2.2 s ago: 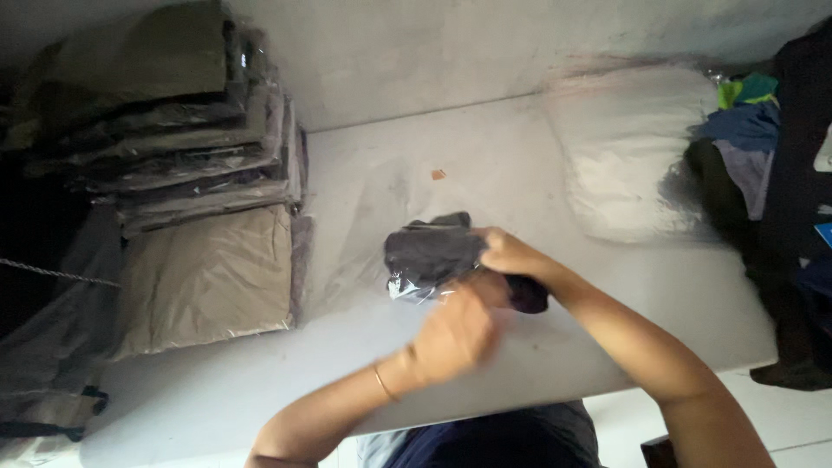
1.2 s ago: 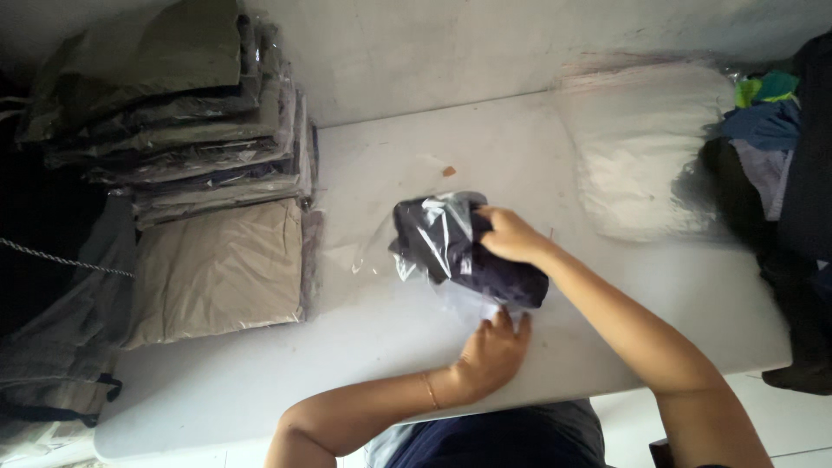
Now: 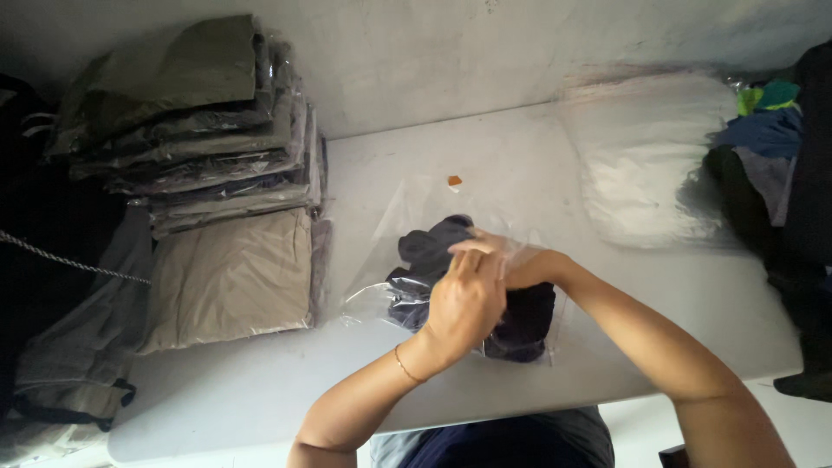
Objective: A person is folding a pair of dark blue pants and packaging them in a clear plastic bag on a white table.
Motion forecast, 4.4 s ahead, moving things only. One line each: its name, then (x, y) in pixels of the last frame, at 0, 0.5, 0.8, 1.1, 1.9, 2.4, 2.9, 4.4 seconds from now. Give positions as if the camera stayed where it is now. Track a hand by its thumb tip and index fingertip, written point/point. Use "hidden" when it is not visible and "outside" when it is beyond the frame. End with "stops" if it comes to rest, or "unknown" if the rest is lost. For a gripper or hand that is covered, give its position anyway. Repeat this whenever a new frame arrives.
folded dark blue pants: (471, 289) (470, 291) (473, 285) (479, 279) (488, 279) (489, 278) (484, 268) (483, 277)
clear plastic bag: (452, 276) (448, 279) (451, 280) (458, 275) (472, 276) (478, 275) (475, 270) (482, 279)
left hand: (502, 265)/(492, 267) (512, 280)/(511, 276) (511, 283)/(513, 273) (511, 281)/(516, 293) (511, 288)/(519, 251) (523, 299)/(537, 256) (534, 307)/(549, 275) (391, 259)/(376, 267)
right hand: (473, 277)/(452, 247) (489, 255)/(480, 246) (478, 244)/(473, 225) (479, 255)/(477, 230) (569, 275)/(588, 277) (564, 262)/(587, 266) (464, 231)/(469, 204) (455, 319)/(433, 308)

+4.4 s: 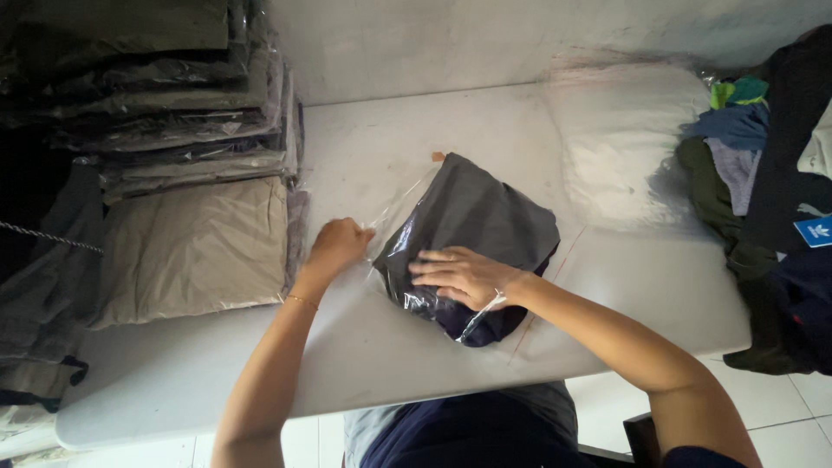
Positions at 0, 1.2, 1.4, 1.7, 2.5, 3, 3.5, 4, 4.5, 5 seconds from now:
folded dark blue pants: (468, 251) (471, 243) (474, 244) (477, 243) stops
left hand: (373, 232)/(356, 239) (337, 207)/(372, 228) (338, 206)/(374, 224) (339, 206)/(372, 226) (335, 202)/(382, 226) (327, 203)/(390, 225) (361, 212)/(394, 229) (384, 224)/(394, 232) (370, 210)/(397, 233) (383, 231)/(391, 227)
right hand: (439, 292)/(417, 281) (407, 244)/(397, 234) (402, 233)/(393, 227) (419, 265)/(410, 242) (412, 243)/(419, 233) (419, 259)/(399, 237) (401, 246)/(405, 234) (422, 246)/(411, 242) (417, 237)/(408, 231) (434, 250)/(428, 214)

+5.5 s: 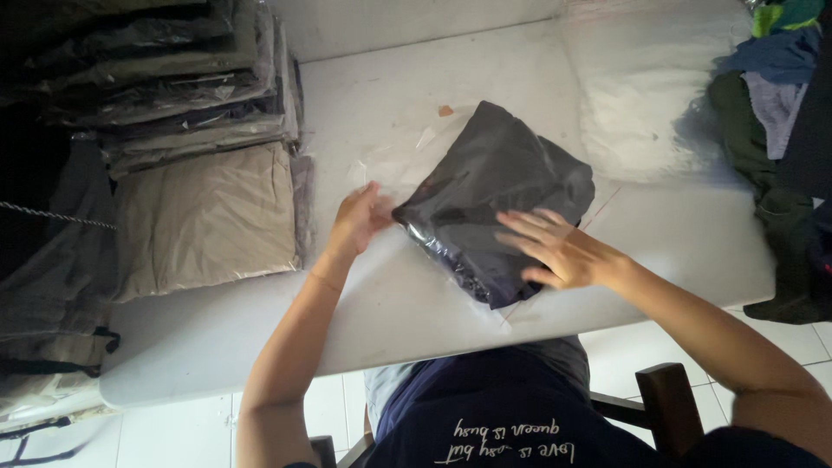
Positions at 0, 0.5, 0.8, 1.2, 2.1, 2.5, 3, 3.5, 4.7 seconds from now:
folded dark blue pants: (497, 204) (489, 202) (478, 195) (449, 177) (440, 173) (432, 173) (442, 190) (450, 198) (456, 197)
clear plastic bag: (489, 205) (486, 205) (483, 203) (471, 198) (462, 191) (454, 189) (466, 197) (474, 201) (481, 198)
left hand: (372, 180)/(377, 177) (543, 354)/(547, 303) (548, 357)/(545, 296) (566, 356)/(559, 293) (529, 228)/(533, 228) (543, 224)/(542, 223) (423, 193)/(408, 183) (406, 204)/(376, 197) (395, 207)/(405, 185)
right hand: (520, 274)/(501, 235) (521, 274)/(501, 242) (502, 259)/(484, 232) (473, 238)/(455, 212) (426, 190)/(412, 174) (404, 199)/(392, 167) (420, 194)/(411, 168) (425, 204)/(419, 169) (467, 173)/(458, 149)

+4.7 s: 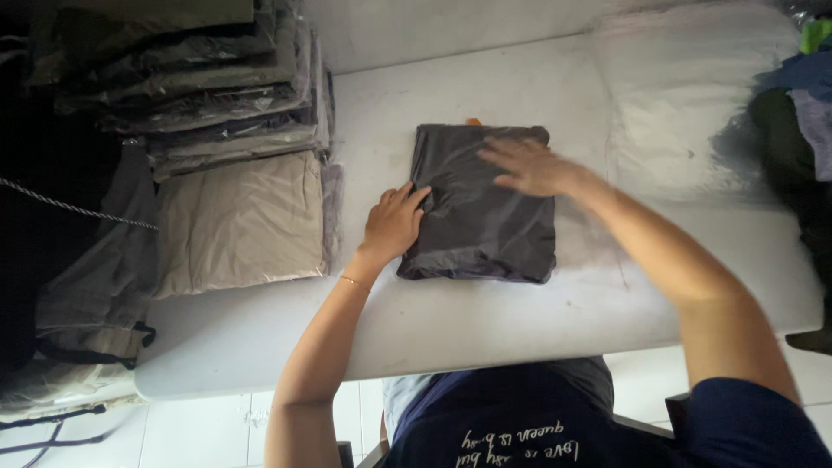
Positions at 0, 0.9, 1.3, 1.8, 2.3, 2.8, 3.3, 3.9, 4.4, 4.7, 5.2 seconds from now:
folded dark blue pants: (480, 204) (481, 207) (482, 209) (485, 207) (487, 199) (481, 195) (483, 194) (481, 187) stops
clear plastic bag: (504, 205) (505, 209) (506, 211) (510, 208) (511, 214) (492, 223) (494, 221) (491, 212) stops
left hand: (418, 212)/(429, 191) (421, 205)/(429, 193) (428, 207)/(430, 192) (473, 238)/(464, 206) (419, 177)/(406, 149) (414, 193)/(373, 178) (440, 254)/(394, 220) (430, 241)/(392, 221) (435, 246)/(393, 223) (428, 264)/(395, 230) (426, 260)/(385, 200)
right hand: (492, 181)/(483, 156) (482, 269)/(461, 257) (513, 281)/(478, 261) (526, 274)/(496, 234) (627, 222)/(599, 202) (561, 199)/(578, 178) (576, 228)/(583, 200) (566, 231)/(571, 215) (573, 229)/(575, 214) (570, 232)/(575, 217) (572, 219)/(585, 204)

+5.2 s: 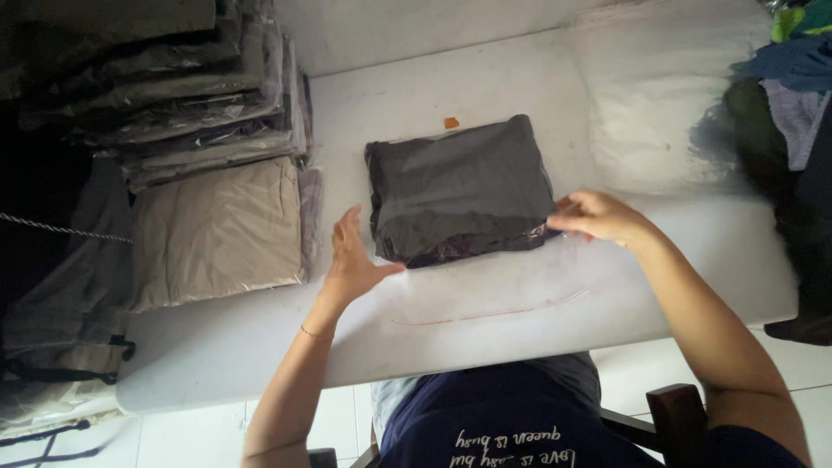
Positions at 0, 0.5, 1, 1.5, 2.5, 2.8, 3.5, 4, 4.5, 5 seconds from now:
folded dark blue pants: (459, 192) (455, 197) (457, 197) (461, 202) (462, 202) (463, 200) (480, 226) (482, 259) (484, 265) (485, 266)
clear plastic bag: (467, 218) (463, 223) (464, 224) (469, 229) (468, 228) (469, 227) (484, 198) (476, 235) (481, 237) (485, 240)
left hand: (403, 269)/(360, 210) (433, 235)/(429, 201) (435, 239)/(431, 207) (421, 219)/(404, 187) (382, 294)/(401, 274) (370, 287)/(398, 276) (341, 218)/(343, 218) (396, 199)/(392, 207) (418, 225)/(370, 198) (463, 347)/(480, 325)
right hand: (549, 222)/(563, 206) (489, 227)/(474, 194) (488, 231)/(477, 201) (497, 204)/(490, 173) (576, 262)/(555, 259) (572, 256)/(557, 253) (623, 136)/(611, 145) (543, 158)/(542, 157) (543, 196)/(570, 145) (536, 224)/(533, 219)

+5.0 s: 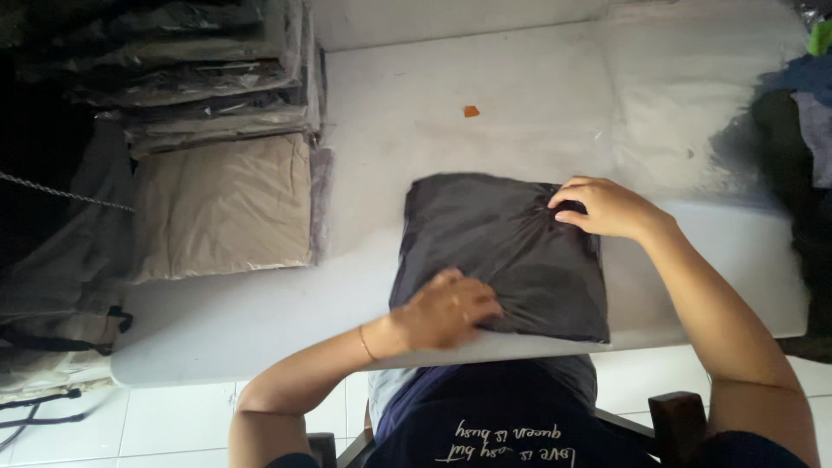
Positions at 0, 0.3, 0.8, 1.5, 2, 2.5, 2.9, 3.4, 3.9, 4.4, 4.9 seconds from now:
folded dark blue pants: (502, 256) (478, 224) (455, 229) stops
clear plastic bag: (504, 230) (502, 221) (481, 238) (484, 240) (482, 239) (475, 239) (474, 236) (474, 236) (476, 234) (477, 235) (485, 238)
left hand: (475, 337)/(494, 316) (397, 226)/(410, 222) (433, 237)/(421, 194) (435, 246)/(417, 203) (437, 247)/(416, 206) (428, 221)/(413, 188) (429, 221)/(411, 189) (430, 221)/(411, 188) (430, 220)/(411, 189) (431, 218)/(412, 187) (441, 229)/(423, 187)
right hand: (557, 217)/(554, 211) (539, 285)/(532, 277) (573, 195)/(592, 209) (599, 182)/(581, 182) (571, 182)/(555, 174) (527, 165)/(527, 156) (540, 159)/(537, 158) (531, 167)/(537, 162) (501, 193)/(495, 171) (501, 212)/(498, 173) (510, 262)/(490, 215)

